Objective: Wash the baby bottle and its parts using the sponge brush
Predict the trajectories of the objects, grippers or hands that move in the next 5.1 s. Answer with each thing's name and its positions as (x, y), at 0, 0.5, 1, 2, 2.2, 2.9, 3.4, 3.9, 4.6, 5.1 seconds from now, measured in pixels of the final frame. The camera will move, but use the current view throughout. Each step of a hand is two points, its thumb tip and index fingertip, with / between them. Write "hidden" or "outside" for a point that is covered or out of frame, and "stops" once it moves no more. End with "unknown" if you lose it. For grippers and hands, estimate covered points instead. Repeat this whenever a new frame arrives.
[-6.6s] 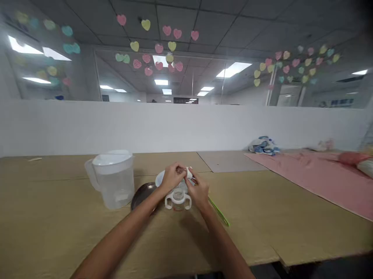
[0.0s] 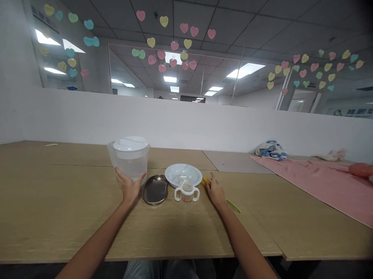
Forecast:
yellow sponge brush with green handle: (219, 194) (220, 193) (216, 182) (222, 172) (217, 170) (211, 172) (210, 172) (209, 172) (208, 173) (205, 175)
clear nipple with weighted straw: hidden hidden hidden (210, 172) (214, 167) (222, 165) (194, 167) (181, 186) (177, 189) (177, 189)
clear bottle cap: hidden hidden hidden hidden hidden hidden hidden hidden (183, 163) (192, 162)
right hand: (208, 183)/(211, 174) (210, 186)/(215, 176) (217, 186)/(216, 176) (217, 178)/(214, 175) (215, 178)/(209, 174) (208, 180)/(206, 179) (209, 179)/(206, 179) (208, 181)/(207, 181) (209, 182)/(206, 179) (207, 182)/(203, 179)

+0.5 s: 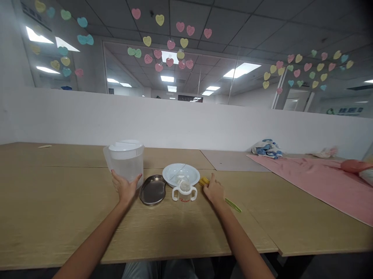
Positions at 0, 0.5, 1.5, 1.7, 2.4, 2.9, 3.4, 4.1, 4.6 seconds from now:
yellow sponge brush with green handle: (217, 192) (213, 181) (219, 171) (214, 169) (208, 171) (207, 171) (206, 172) (205, 173) (202, 174)
clear nipple with weighted straw: hidden hidden (206, 171) (209, 166) (216, 164) (189, 166) (176, 186) (172, 188) (172, 188)
clear bottle cap: hidden hidden hidden hidden hidden hidden hidden (181, 163) (189, 162)
right hand: (208, 185)/(213, 175) (215, 185)/(214, 175) (214, 177)/(212, 174) (212, 177)/(206, 173) (206, 179)/(203, 178) (207, 179)/(204, 178) (206, 180)/(204, 180) (206, 181)/(203, 178) (204, 181)/(200, 178)

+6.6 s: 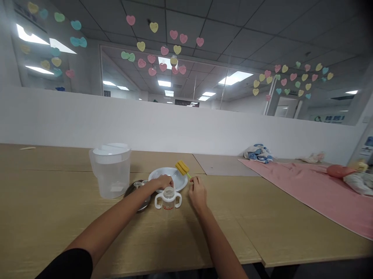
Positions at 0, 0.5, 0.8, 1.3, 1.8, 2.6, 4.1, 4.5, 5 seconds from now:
yellow sponge brush with green handle: (188, 175) (189, 177) (186, 177) (188, 178) (184, 183) (188, 180) stops
white bottle collar ring: (172, 179) (172, 171) (170, 169) (170, 185) (167, 185) (167, 185) (141, 189) (141, 194) (142, 197)
left hand: (170, 191)/(172, 189) (173, 172)/(171, 174) (171, 170)/(169, 166) (168, 190)/(172, 185) (164, 177)/(168, 170) (141, 196)/(147, 190) (142, 194)/(144, 183) (142, 197)/(142, 191) (142, 202)/(143, 194)

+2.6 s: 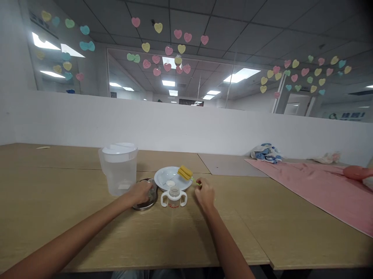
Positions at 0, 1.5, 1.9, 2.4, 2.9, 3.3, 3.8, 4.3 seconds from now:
yellow sponge brush with green handle: (193, 179) (192, 180) (192, 180) (193, 180) (200, 169) (197, 168) (184, 184) (182, 187)
baby bottle with white handles: (174, 198) (174, 198) (174, 198) (174, 198) (176, 198) (179, 201) (156, 185) (155, 188)
white bottle collar ring: (170, 184) (148, 187) (148, 192) (149, 195) stops
left hand: (148, 194)/(153, 189) (148, 192)/(150, 182) (148, 195)/(149, 189) (149, 199)/(149, 192) (173, 202)/(172, 185) (183, 208)/(177, 192) (160, 187)/(157, 175) (159, 189)/(162, 180)
right hand: (201, 187)/(196, 183) (199, 188)/(195, 184) (199, 188)/(196, 184) (200, 188)/(196, 184) (203, 180)/(201, 173) (204, 179)/(202, 173) (193, 187)/(191, 188) (190, 189)/(190, 189)

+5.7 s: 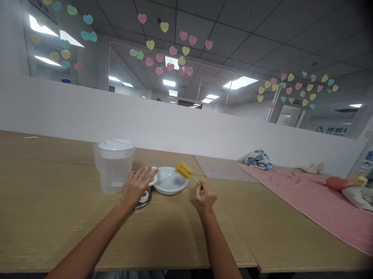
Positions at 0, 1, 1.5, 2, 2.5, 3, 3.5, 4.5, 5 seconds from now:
yellow sponge brush with green handle: (193, 177) (193, 190) (194, 187) (191, 190) stops
baby bottle with white handles: (148, 177) (170, 197) (168, 196) stops
clear nipple with weighted straw: (137, 185) (137, 185) (137, 185) (137, 185) (137, 184) (143, 167) (156, 173) (162, 179) (162, 178)
thin clear straw: (167, 179) (167, 179) (167, 179) (167, 179) (169, 177) (171, 175) (173, 174) (172, 169) (155, 176)
left hand: (151, 179)/(160, 171) (172, 202)/(170, 188) (169, 197)/(165, 185) (140, 184)/(140, 186) (139, 185)/(138, 190) (145, 176)/(149, 170) (158, 184)/(161, 175) (160, 189)/(166, 181) (161, 191)/(167, 179)
right hand: (200, 184)/(198, 185) (198, 192)/(198, 193) (196, 184)/(196, 182) (174, 179)/(168, 173) (170, 184)/(168, 184) (174, 184)/(171, 183) (176, 177)/(174, 170) (173, 173)/(174, 174) (166, 179)/(166, 177)

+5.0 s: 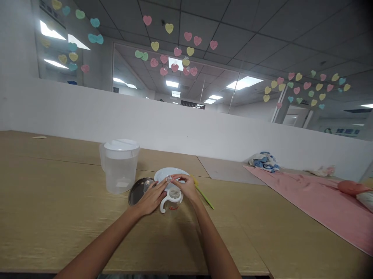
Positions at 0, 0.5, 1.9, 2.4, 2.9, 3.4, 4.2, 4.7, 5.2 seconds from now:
left hand: (166, 193)/(171, 181) (166, 193)/(171, 181) (166, 194)/(173, 183) (166, 190)/(170, 184) (165, 187)/(169, 186) (162, 181)/(167, 180) (165, 194)/(165, 187) (161, 195)/(167, 184) (169, 196)/(169, 175)
right hand: (171, 180)/(171, 178) (197, 180)/(174, 169) (186, 177)/(175, 169) (177, 177)/(175, 174) (174, 178)/(172, 175) (176, 175)/(172, 176) stops

